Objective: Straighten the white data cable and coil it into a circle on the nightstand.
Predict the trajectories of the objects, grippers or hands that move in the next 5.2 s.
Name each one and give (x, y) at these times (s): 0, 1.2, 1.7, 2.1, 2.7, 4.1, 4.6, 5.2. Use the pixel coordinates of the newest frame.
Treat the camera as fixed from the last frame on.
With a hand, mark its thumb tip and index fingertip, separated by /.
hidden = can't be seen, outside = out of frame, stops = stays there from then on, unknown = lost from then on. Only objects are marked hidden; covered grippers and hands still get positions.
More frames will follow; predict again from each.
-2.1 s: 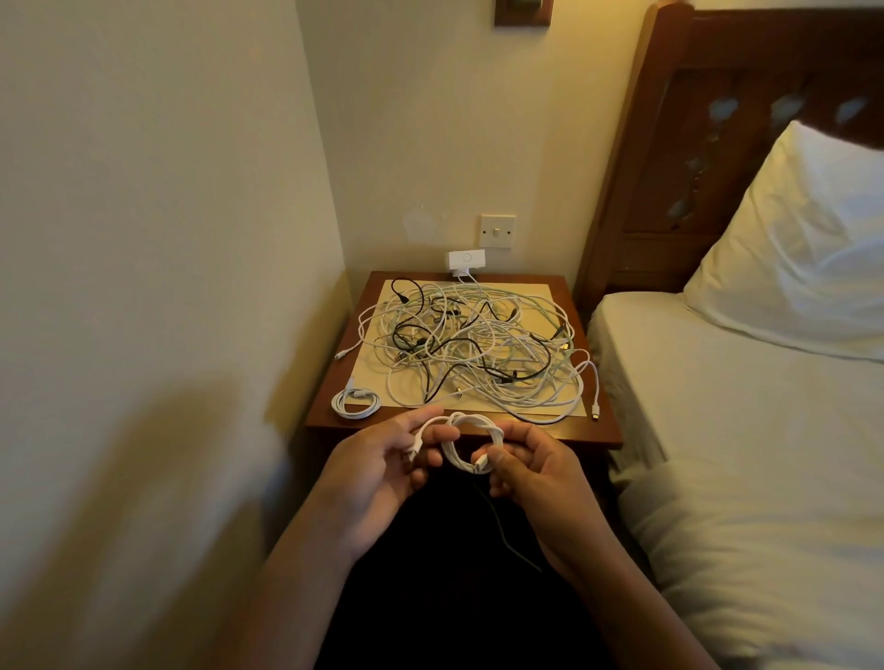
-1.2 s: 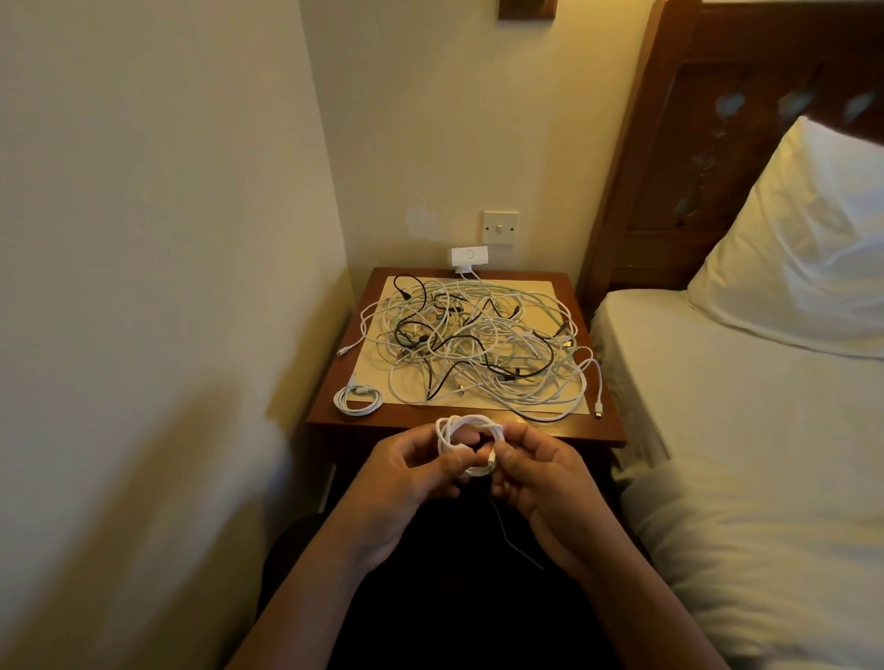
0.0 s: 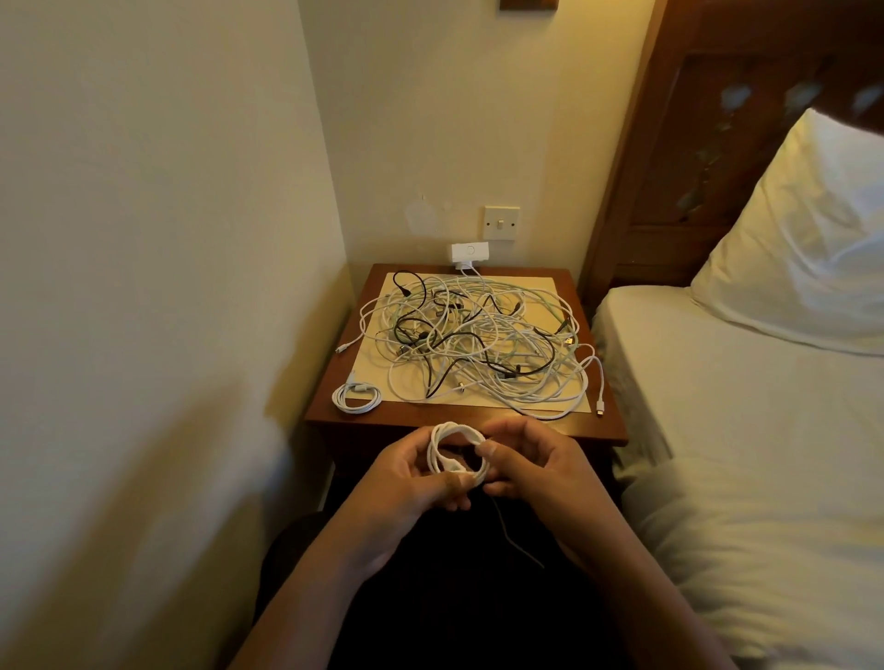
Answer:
white data cable: (457, 453) (371, 388) (364, 387) (357, 395) stops
white data cable: hidden hidden (483, 338) (485, 305) outside (502, 114) (494, 148) (542, 193)
left hand: (475, 478)/(476, 439) (373, 394)/(362, 372) (371, 385)/(356, 367) (372, 338)/(370, 319) (498, 120)/(473, 89) (389, 123)/(406, 147) (418, 180)/(405, 219) (393, 236)/(393, 276)
right hand: (483, 447)/(480, 432) (514, 417)/(506, 405) (498, 338)/(500, 333) (490, 298)/(493, 288) outside (620, 106)/(600, 100) (578, 130)/(555, 175) (560, 190)/(548, 227)

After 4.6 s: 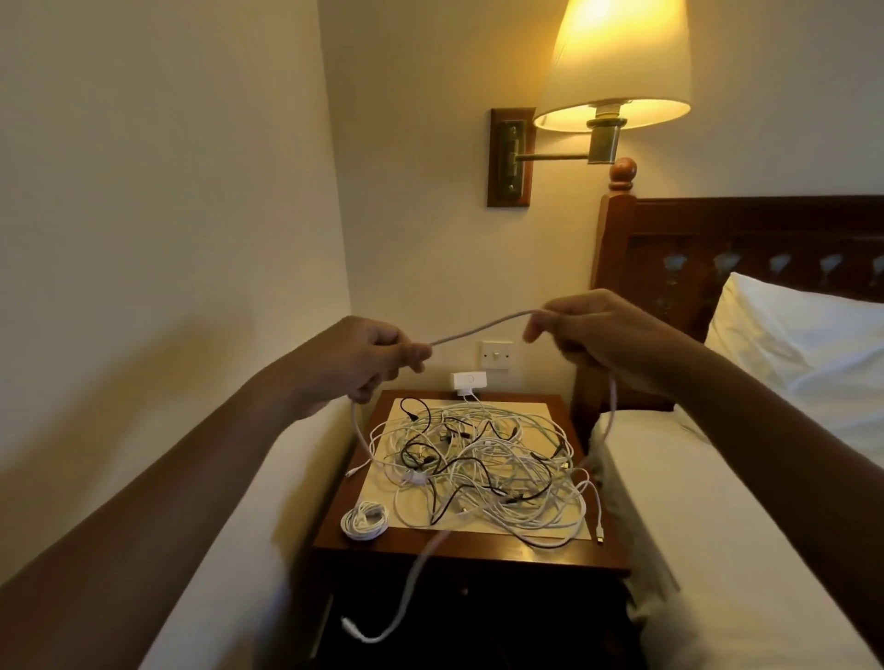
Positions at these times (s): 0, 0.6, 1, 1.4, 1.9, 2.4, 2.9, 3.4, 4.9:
white data cable: (483, 326) (520, 353) (501, 443) (503, 469) (496, 483) (505, 470) (458, 478) (485, 457) (446, 442)
left hand: (431, 349)/(420, 372) (411, 384)/(410, 414) (348, 322)/(370, 348) (465, 411)/(480, 431) (373, 363)/(379, 371) (449, 418)/(457, 429) (424, 378)/(438, 359) (464, 470)/(487, 516) (406, 388)/(430, 406)
right hand: (540, 315)/(527, 342) (533, 349)/(528, 375) (561, 503)/(570, 538) (491, 451)/(474, 433) (541, 530)/(533, 538) (490, 457)/(471, 465) (470, 506)/(454, 516) (497, 430)/(494, 435) (533, 573)/(531, 519)

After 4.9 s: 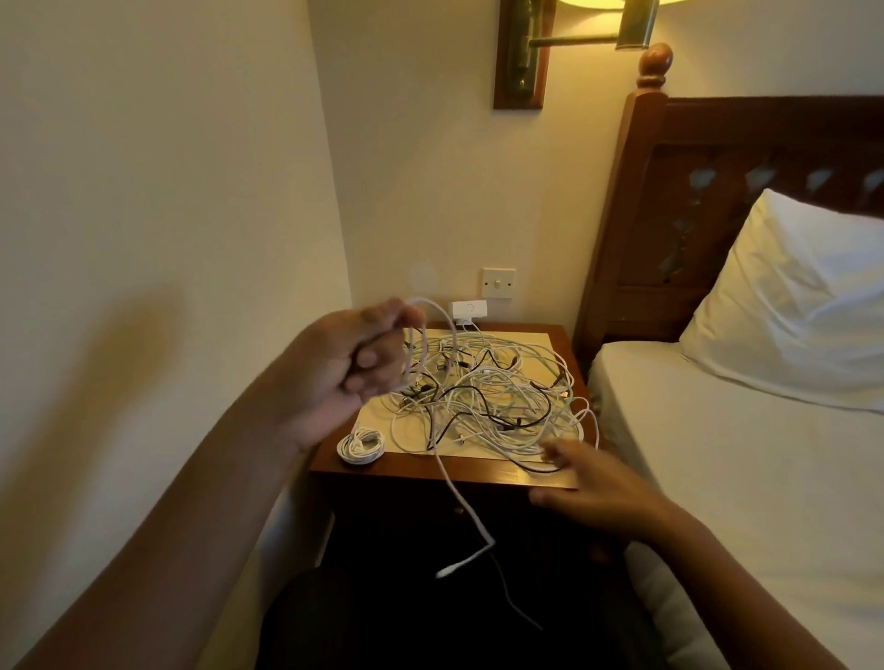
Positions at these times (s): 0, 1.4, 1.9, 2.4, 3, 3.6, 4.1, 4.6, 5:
white data cable: (442, 366) (396, 364) (454, 435) (448, 456) (457, 483) (461, 485) (466, 485) (458, 474) (421, 468)
left hand: (397, 305)/(424, 326) (356, 316)/(391, 314) (453, 416)/(476, 454) (431, 421)/(440, 449) (441, 451)/(449, 478) (446, 456)/(470, 460) (452, 456)/(472, 456) (438, 450)/(456, 470) (407, 438)/(418, 453)
right hand: (530, 496)/(530, 445) (466, 496)/(462, 510) (497, 392)/(482, 386) (479, 462)/(468, 455) (476, 474)/(467, 466) (492, 456)/(471, 465) (469, 479)/(448, 490) (465, 484)/(462, 473) (484, 473)/(478, 490)

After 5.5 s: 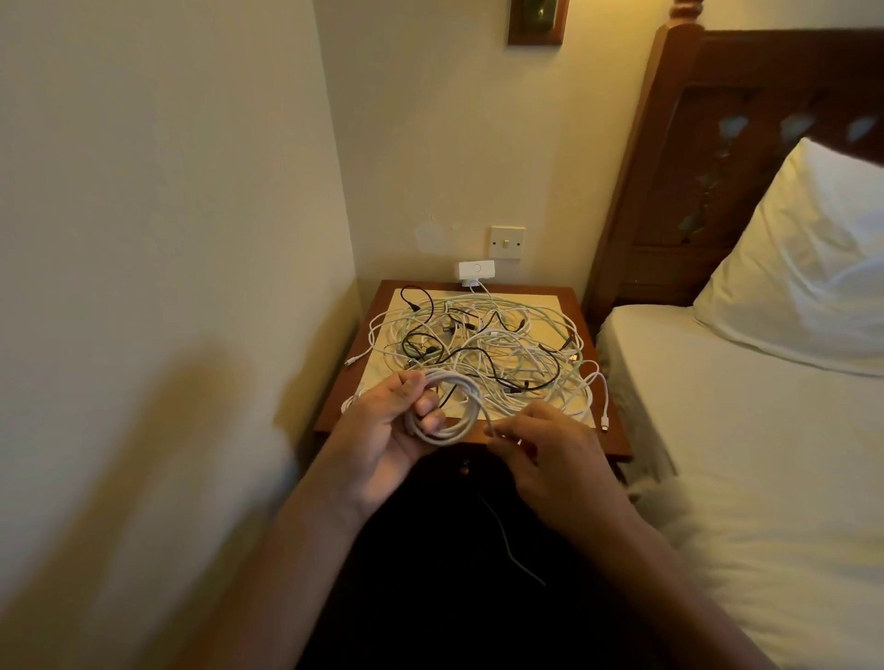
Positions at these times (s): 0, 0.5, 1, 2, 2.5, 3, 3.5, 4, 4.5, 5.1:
white data cable: (445, 406) (474, 420) (470, 438) (475, 455) (459, 436) (468, 465) (479, 464) (476, 459) (469, 450) (407, 397)
left hand: (426, 376)/(438, 381) (463, 407)/(465, 401) (455, 423)/(455, 421) (461, 435)/(466, 424) (431, 418)/(438, 397) (446, 428)/(453, 431) (451, 446)/(467, 436) (451, 442)/(470, 441) (447, 444)/(446, 422) (397, 389)/(399, 375)
right hand: (494, 439)/(482, 425) (494, 427)/(480, 415) (490, 438)/(469, 448) (478, 446)/(471, 395) (482, 433)/(489, 419) (480, 449)/(475, 431) (492, 446)/(491, 429) (485, 443)/(486, 419) (480, 438)/(482, 416) (482, 421)/(475, 397)

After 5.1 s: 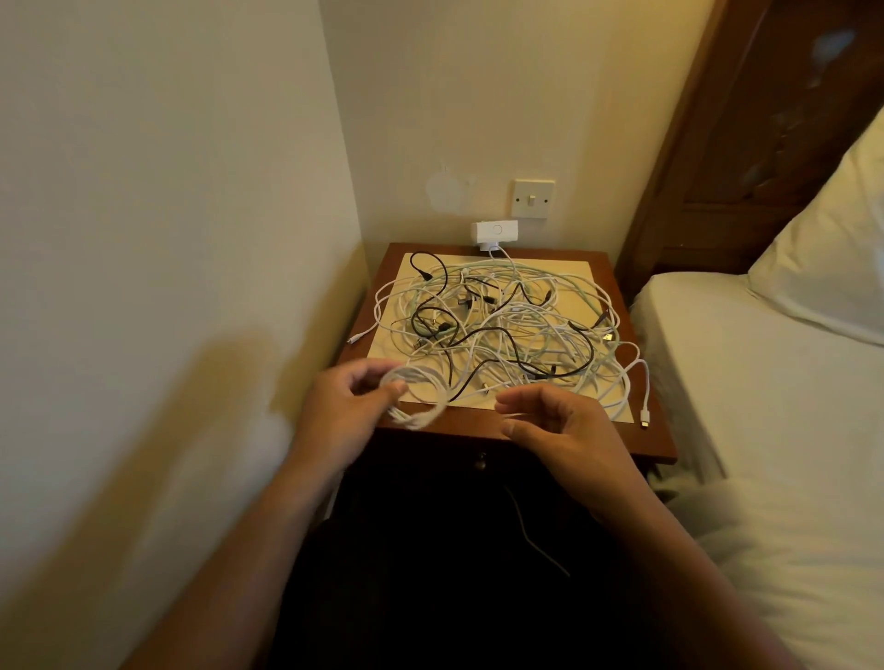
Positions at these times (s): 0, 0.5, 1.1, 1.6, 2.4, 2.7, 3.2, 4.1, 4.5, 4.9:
white data cable: (414, 395) (369, 374) stops
white data cable: hidden hidden (516, 336) (511, 219) (538, 81) (497, 110) (350, 199) (402, 241) (426, 242) (415, 268)
short black cable: (435, 323) (435, 323) (435, 323) (435, 323) (435, 323) (435, 323) (482, 259) (520, 336) (477, 364) (491, 281)
left hand: (403, 383)/(406, 367) (359, 364)/(357, 366) (383, 335)/(393, 327) (429, 263)/(442, 253) outside outside (308, 82)/(318, 92) (372, 147)/(373, 154) (385, 162)/(393, 166) (394, 207)/(399, 216)
right hand: (505, 427)/(497, 398) (555, 394)/(546, 379) (546, 327)/(551, 316) (587, 169)/(580, 163) (691, 86)/outside (480, 368)/(507, 310) (521, 226)/(512, 231) (532, 292)/(531, 299) (538, 362)/(533, 353) (512, 256)/(502, 251)

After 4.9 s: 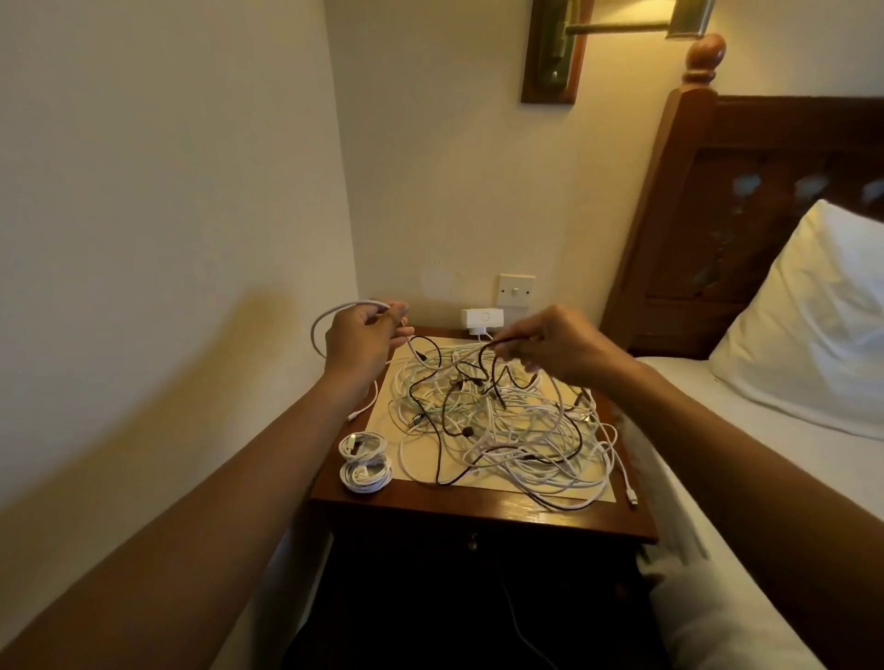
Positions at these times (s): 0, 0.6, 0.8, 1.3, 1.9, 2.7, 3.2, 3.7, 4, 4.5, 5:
white data cable: (417, 356) (402, 386) (423, 372) (471, 350) (611, 102) (701, 382) (610, 406) (560, 422) (572, 479) (587, 493) (491, 422)
short black cable: (483, 370) (523, 293) (516, 364) (528, 393) stops
left hand: (401, 306)/(405, 312) (362, 301)/(376, 306) (374, 271)/(393, 276) (440, 221)/(468, 230) (532, 108)/(468, 73) (474, 288)/(477, 324) (424, 339)/(409, 363) (388, 392)/(381, 398) (368, 383)/(335, 410) (474, 389)/(490, 433) (475, 406)/(499, 390)
right hand: (501, 350)/(492, 345) (557, 265)/(548, 268) (532, 359)/(527, 354) (474, 321)/(460, 324) outside (600, 260)/(586, 296) (555, 354)/(560, 398) (569, 420)/(567, 446) (624, 502)/(617, 515) (553, 410)/(530, 428) (474, 489)/(475, 499)

